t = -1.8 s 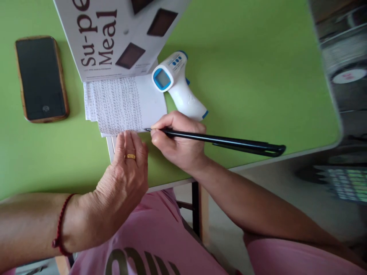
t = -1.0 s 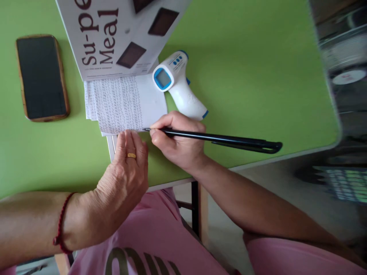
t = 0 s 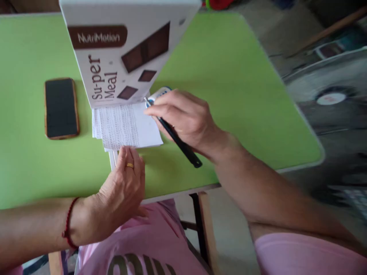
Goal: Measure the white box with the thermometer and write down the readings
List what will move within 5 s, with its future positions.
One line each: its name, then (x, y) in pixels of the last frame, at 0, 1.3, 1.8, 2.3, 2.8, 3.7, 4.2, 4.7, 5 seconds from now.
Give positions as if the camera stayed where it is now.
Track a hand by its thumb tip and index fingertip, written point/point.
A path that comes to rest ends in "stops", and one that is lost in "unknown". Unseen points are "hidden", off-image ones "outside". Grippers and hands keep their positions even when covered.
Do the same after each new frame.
white NutriMotion Super Meal box: (125, 50) (125, 50) (120, 53) (116, 55) (112, 58) (120, 61) stops
white and blue infrared thermometer: (161, 95) (161, 95) (161, 95) (160, 109) (206, 88) (147, 116) stops
black pen: (174, 134) (160, 143) (152, 142) (170, 162) stops
left hand: (144, 212)/(141, 157) (96, 95)/(67, 81) unknown
right hand: (153, 118)/(142, 120) (139, 129)/(143, 132) (137, 132)/(138, 126) (152, 124)/(164, 115) (172, 122)/(165, 108) (131, 135)/(132, 133) (132, 133)/(132, 133) (133, 133)/(132, 133) (133, 134)/(132, 129)

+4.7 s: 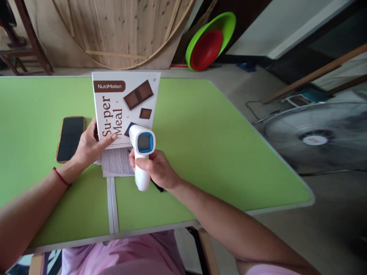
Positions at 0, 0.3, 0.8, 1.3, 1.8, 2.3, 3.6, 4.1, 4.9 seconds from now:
white NutriMotion Super Meal box: (125, 108) (124, 107) (122, 107) (99, 87) (97, 85) (94, 77) hidden (127, 101) (127, 101)
white and blue infrared thermometer: (142, 150) (142, 149) (151, 148) (179, 134) (166, 139) stops
black pen: (156, 185) (156, 185) (156, 185) (156, 185) (156, 185) (154, 162) (168, 174) (179, 142) (158, 152)
stack of handwritten paper sheets: (119, 162) (119, 162) (119, 162) (119, 162) (119, 162) (119, 162) (119, 162) (135, 188) (127, 197)
left hand: (119, 135)/(110, 127) (120, 135)/(111, 126) (116, 131)/(112, 124) (104, 121)/(97, 111) (102, 120)/(95, 112) (101, 121)/(86, 109) unknown
right hand: (131, 160)/(132, 161) (131, 161)/(131, 157) (138, 160)/(143, 156) (162, 145)/(170, 144) (159, 146)/(170, 146) (149, 153)/(140, 152) (147, 156)/(140, 150) (146, 141)/(146, 140) (135, 150)/(138, 154)

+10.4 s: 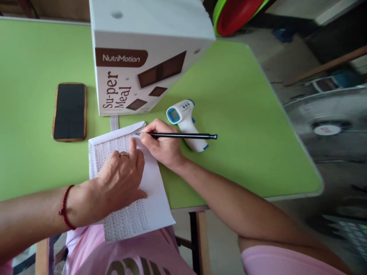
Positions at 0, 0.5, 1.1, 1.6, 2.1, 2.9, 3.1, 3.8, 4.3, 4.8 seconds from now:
white NutriMotion Super Meal box: (141, 59) (141, 59) (141, 59) (135, 58) (131, 58) (140, 81) (139, 81) (140, 77) stops
white and blue infrared thermometer: (185, 120) (185, 120) (185, 120) (185, 120) (183, 120) (163, 138) (164, 139) stops
black pen: (177, 135) (176, 135) (165, 146) (154, 152) (172, 154) stops
left hand: (144, 188)/(140, 153) (144, 188)/(140, 152) (152, 160)/(141, 154) unknown
right hand: (142, 132)/(147, 138) (142, 132)/(147, 139) (159, 127)/(148, 124) (157, 128)/(144, 125) (173, 131)/(187, 134) (139, 151)/(139, 142) (137, 153)/(137, 142) (137, 152)/(139, 147) (137, 154)/(141, 150) (140, 154)/(144, 152)

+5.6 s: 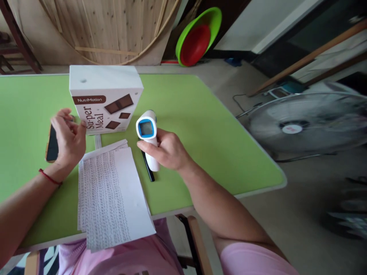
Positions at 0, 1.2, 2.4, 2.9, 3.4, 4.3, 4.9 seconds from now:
white and blue infrared thermometer: (149, 136) (160, 136) stops
black pen: (148, 166) (150, 160) (158, 150) stops
left hand: (82, 122)/(75, 116) (135, 194)/(128, 167) (136, 195)/(129, 166) stops
right hand: (138, 143)/(149, 145) (144, 149)/(145, 147) (129, 150)/(131, 153) stops

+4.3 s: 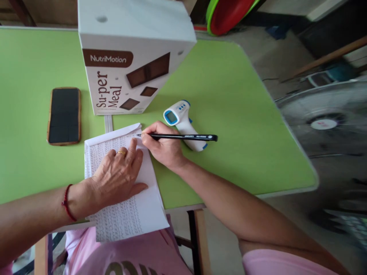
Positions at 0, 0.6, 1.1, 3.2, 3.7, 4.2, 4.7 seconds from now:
white NutriMotion Super Meal box: (130, 60) (130, 60) (130, 60) (123, 66) (120, 70) (124, 71) (126, 74)
white and blue infrared thermometer: (183, 121) (183, 121) (183, 121) (179, 118) (197, 102) (152, 130) (148, 133)
black pen: (178, 137) (177, 138) (177, 138) (147, 151) stops
left hand: (143, 182)/(137, 151) (143, 181)/(137, 151) (142, 181)/(136, 151) (111, 108)/(95, 83) (103, 99)/(100, 97) (108, 103)/(105, 96) (118, 115)/(106, 99)
right hand: (142, 134)/(145, 139) (141, 135)/(145, 139) (143, 134)/(146, 139) (170, 127)/(184, 127) (168, 126)/(168, 116) (132, 145)/(132, 134) (130, 143)/(132, 143)

